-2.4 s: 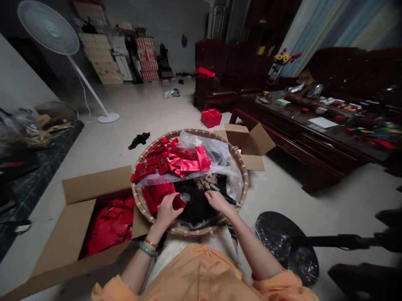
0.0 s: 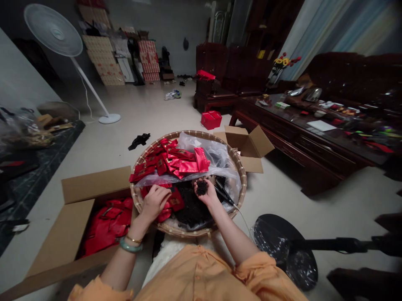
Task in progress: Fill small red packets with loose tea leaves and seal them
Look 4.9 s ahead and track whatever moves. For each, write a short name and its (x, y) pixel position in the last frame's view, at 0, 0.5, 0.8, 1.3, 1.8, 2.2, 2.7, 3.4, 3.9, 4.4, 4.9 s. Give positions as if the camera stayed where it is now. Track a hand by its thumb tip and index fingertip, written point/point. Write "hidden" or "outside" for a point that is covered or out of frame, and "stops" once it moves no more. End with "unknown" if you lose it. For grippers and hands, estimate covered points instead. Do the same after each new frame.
red foil tea packet: (175, 200) (186, 187) (188, 187) (187, 186) (186, 188) (186, 190) (185, 191) (186, 192) (185, 204) (185, 207) (188, 206)
handful of dark tea leaves: (202, 187) (201, 177) (197, 176) (190, 178) hidden hidden hidden hidden hidden hidden hidden
left hand: (170, 194)/(172, 194) (190, 191)/(191, 192) (189, 191)/(192, 191) (187, 189)/(190, 188) (184, 191)/(185, 188) (184, 193)/(184, 192) (181, 193)/(182, 185) (182, 190)/(183, 189) (183, 191)/(186, 195) (183, 192)/(185, 193) (196, 200)/(194, 196)
right hand: (203, 179)/(201, 181) (206, 168)/(201, 169) (203, 167)/(199, 169) (197, 170)/(189, 172) (194, 178)/(190, 178) (187, 192)/(185, 188) (189, 194)/(187, 192) (193, 179)/(195, 181) (187, 188)/(191, 193) (187, 191)/(188, 192) (214, 186)/(218, 179)

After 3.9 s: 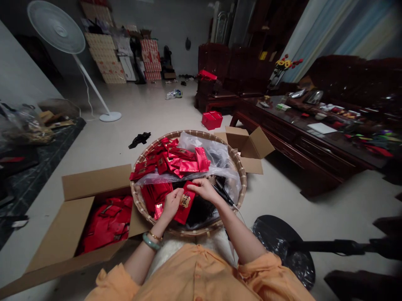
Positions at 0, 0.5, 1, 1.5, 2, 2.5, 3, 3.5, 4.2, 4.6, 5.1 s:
red foil tea packet: (185, 203) (185, 206) (189, 205) (186, 206) (184, 213) (184, 211) (180, 211) (182, 213) stops
black handheld heat sealer: (224, 195) (224, 195) (223, 189) (213, 187) (198, 195) (199, 193) (200, 190) (197, 193) stops
left hand: (183, 190)/(186, 194) (183, 191)/(185, 193) (196, 199)/(194, 195) (195, 200)/(194, 196) (196, 203)/(196, 201) (186, 186)/(193, 188) (182, 185)/(194, 195) (184, 184)/(194, 191) stops
right hand: (187, 187)/(192, 192) (187, 191)/(188, 191) (214, 186)/(218, 179) (211, 191)/(208, 182) (198, 196)/(193, 190) (197, 193)/(192, 188) (199, 191)/(195, 185) (195, 193)/(190, 187) stops

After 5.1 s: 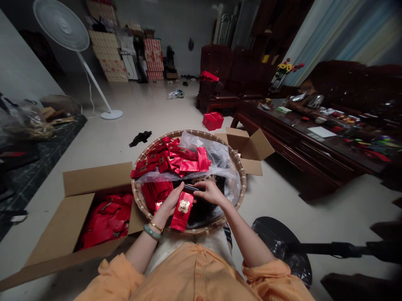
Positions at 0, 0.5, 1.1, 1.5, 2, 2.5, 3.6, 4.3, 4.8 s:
red foil tea packet: (182, 211) (182, 210) (186, 208) (186, 198) (190, 149) stops
red foil tea packet: hidden hidden hidden hidden hidden (160, 191) (182, 186) (185, 195) (185, 197)
black handheld heat sealer: (198, 190) (198, 190) (218, 191) (219, 196) stops
left hand: (185, 183)/(192, 188) (193, 192)/(192, 189) (188, 185)/(191, 191) (179, 181)/(186, 186) (159, 195)/(156, 189) (172, 189)/(168, 186) (177, 188)/(181, 186) (184, 190)/(185, 187) (185, 191)/(185, 188)
right hand: (194, 194)/(191, 188) (195, 193)/(193, 187) (209, 190)/(208, 186) (193, 180)/(195, 183) (200, 170)/(201, 167) (195, 189)/(196, 181) (189, 192)/(186, 181) (196, 186)/(194, 174) (196, 186)/(194, 177)

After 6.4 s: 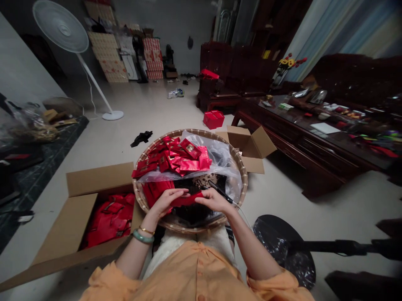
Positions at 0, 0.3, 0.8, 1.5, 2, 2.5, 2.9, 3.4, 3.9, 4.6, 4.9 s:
red foil tea packet: (187, 199) (187, 194) (188, 195) (191, 196) (192, 195) (181, 192) (178, 190) (180, 190) (180, 190) (182, 190) (184, 190)
left hand: (184, 193)/(189, 191) (181, 187)/(184, 190) (183, 191)/(186, 190) (183, 191)/(181, 184) (189, 201)/(193, 187) (185, 194)/(183, 183) (183, 192)/(178, 180) (184, 192)/(181, 181) (185, 192)/(181, 182) (187, 192)/(182, 182) (189, 192)/(184, 181)
right hand: (196, 200)/(195, 203) (197, 198)/(193, 199) (197, 199)/(190, 198) (198, 195)/(189, 194) (193, 185)/(183, 190) (200, 191)/(197, 186) (183, 204)/(186, 192) (188, 199)/(192, 194) (192, 189)/(194, 186) (203, 181)/(199, 184) (208, 180)/(203, 181)

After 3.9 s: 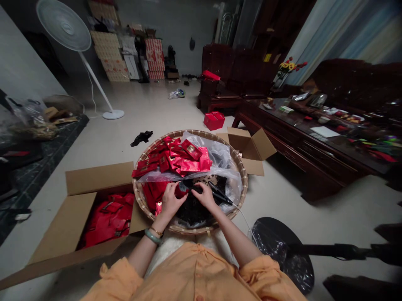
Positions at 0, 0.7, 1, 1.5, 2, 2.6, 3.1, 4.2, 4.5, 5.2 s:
red foil tea packet: (180, 191) (183, 190) (184, 191) (189, 191) (190, 191) (191, 189) (190, 189) (190, 189) (189, 190) (187, 190)
handful of dark tea leaves: (197, 190) (201, 190) (202, 188) (204, 180) (199, 178) (197, 180) hidden hidden hidden hidden
left hand: (185, 193)/(181, 182) (187, 193)/(182, 183) (189, 193)/(184, 182) (192, 195)/(190, 186) (191, 194)/(189, 185) (191, 194)/(191, 181) (191, 195)/(190, 181) (190, 194)/(192, 185) (190, 195)/(188, 181) (191, 195)/(183, 178)
right hand: (193, 190)/(194, 187) (203, 182)/(199, 185) (208, 181)/(204, 182) (212, 172)/(208, 172) (208, 170)/(200, 171) (205, 170)/(193, 173) (193, 178)/(187, 175) (197, 182)/(192, 178) (194, 188)/(189, 188) (195, 190)/(192, 188)

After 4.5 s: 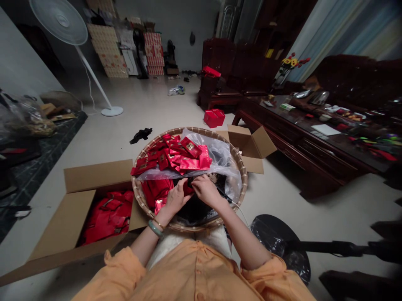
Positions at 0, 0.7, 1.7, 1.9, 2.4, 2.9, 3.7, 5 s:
left hand: (190, 194)/(187, 179) (190, 193)/(182, 176) (189, 193)/(185, 181) (188, 193)/(185, 182) (191, 193)/(188, 183) (194, 193)/(194, 189) (188, 189)/(191, 181) (185, 191)/(188, 190)
right hand: (193, 186)/(188, 187) (194, 188)/(191, 187) (188, 188)/(186, 180) (189, 192)/(189, 185) (189, 182)/(190, 181) (194, 184)/(197, 188) (188, 189)/(188, 189) (198, 182)/(196, 180)

